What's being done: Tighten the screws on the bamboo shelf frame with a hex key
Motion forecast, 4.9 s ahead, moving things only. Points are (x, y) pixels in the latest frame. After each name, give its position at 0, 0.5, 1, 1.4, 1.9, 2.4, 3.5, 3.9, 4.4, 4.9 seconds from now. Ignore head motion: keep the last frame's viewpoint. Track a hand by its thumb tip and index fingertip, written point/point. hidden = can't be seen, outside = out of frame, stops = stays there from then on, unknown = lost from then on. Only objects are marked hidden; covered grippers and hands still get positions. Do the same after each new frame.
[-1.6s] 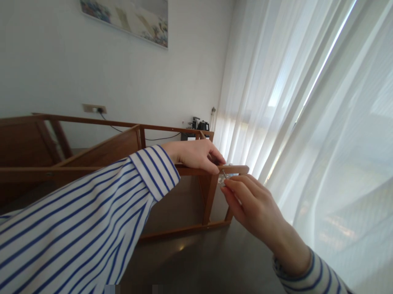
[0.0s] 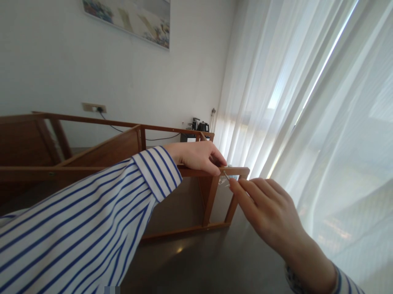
right hand: (242, 194)/(232, 184) (231, 185)/(228, 181) (228, 193)/(224, 183) (229, 193)/(224, 185) (231, 188)/(228, 186) (232, 186)/(237, 197) (236, 194)/(230, 188) (231, 186)/(229, 192) (230, 186)/(227, 184) (229, 189)/(226, 187)

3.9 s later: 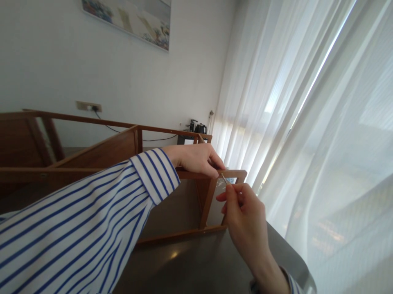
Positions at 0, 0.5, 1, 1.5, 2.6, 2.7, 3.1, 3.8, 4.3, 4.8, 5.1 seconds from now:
right hand: (228, 189)/(227, 195) (228, 190)/(225, 187) (227, 192)/(223, 190) (233, 187)/(227, 191) (232, 187)/(231, 201) (232, 185)/(228, 202) (235, 183)/(224, 198) (229, 195)/(228, 199) (230, 183)/(225, 193) stops

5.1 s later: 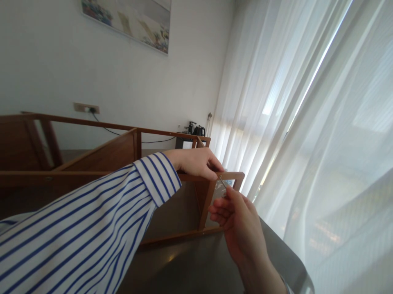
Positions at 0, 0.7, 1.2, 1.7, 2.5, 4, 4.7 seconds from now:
bamboo shelf frame: (115, 170) (115, 173) (115, 176) (108, 185) stops
metal hex key: (224, 185) (217, 226) (214, 247) (214, 250) (217, 253) stops
left hand: (215, 179)/(225, 176) (224, 180)/(220, 179) (226, 176)/(224, 177) (170, 236)/(172, 223) outside outside outside
right hand: (228, 187)/(224, 196) (222, 231)/(223, 245) (222, 255)/(223, 262) (223, 258)/(223, 259) outside/(195, 293) (180, 291)/(174, 290) (177, 293)/(170, 292)

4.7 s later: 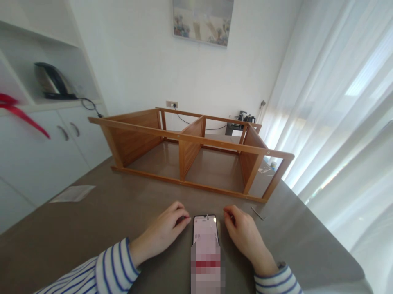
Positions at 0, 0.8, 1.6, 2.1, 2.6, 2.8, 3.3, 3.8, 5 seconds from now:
bamboo shelf frame: (192, 148) (192, 148) (192, 148) (190, 145) (189, 140) (191, 138) (193, 131) stops
small metal screw: (207, 217) (227, 205) hidden hidden (263, 188) (272, 189) (286, 190) (267, 191) (265, 190)
left hand: (189, 218)/(189, 223) (231, 203)/(228, 210) (232, 194)/(231, 187) (231, 191)/(228, 193) (234, 191)/(230, 184) (237, 189)/(233, 184) (248, 185)/(236, 179) (249, 182)/(234, 175) (248, 183)/(239, 175)
right hand: (228, 215)/(224, 214) (226, 212)/(219, 205) (268, 193)/(266, 194) (270, 193)/(267, 193) (270, 192)/(265, 192) (282, 190)/(275, 191) (291, 191)/(285, 190) (271, 196)/(268, 197) (272, 195)/(269, 196)

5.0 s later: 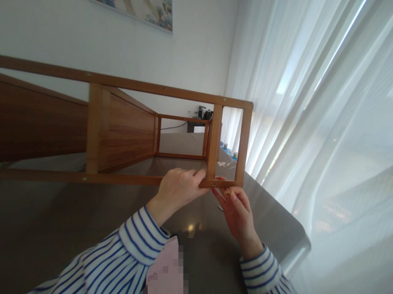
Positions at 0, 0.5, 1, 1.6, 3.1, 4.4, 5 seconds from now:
small metal screw: (227, 191) (224, 190) (218, 190) (214, 185) stops
right hand: (234, 196)/(231, 197) (229, 194)/(227, 193) (223, 198)/(220, 191) (217, 191)/(215, 186) (216, 194)/(217, 189) (235, 217)/(233, 222) (235, 220)/(232, 220)

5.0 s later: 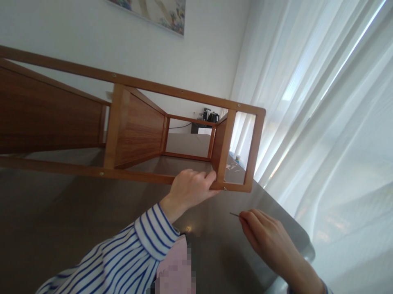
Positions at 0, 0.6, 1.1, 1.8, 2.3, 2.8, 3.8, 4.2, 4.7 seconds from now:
metal hex key: (235, 215) (230, 197) (228, 195) (228, 195) (227, 194) (229, 193) (225, 197) stops
right hand: (244, 222)/(241, 222) (239, 216)/(233, 212) (238, 213)/(232, 207) (237, 211)/(232, 209) (228, 209)/(226, 206) (226, 204)/(230, 205) (232, 212)/(226, 206) (229, 216)/(222, 207) (233, 207)/(228, 198)

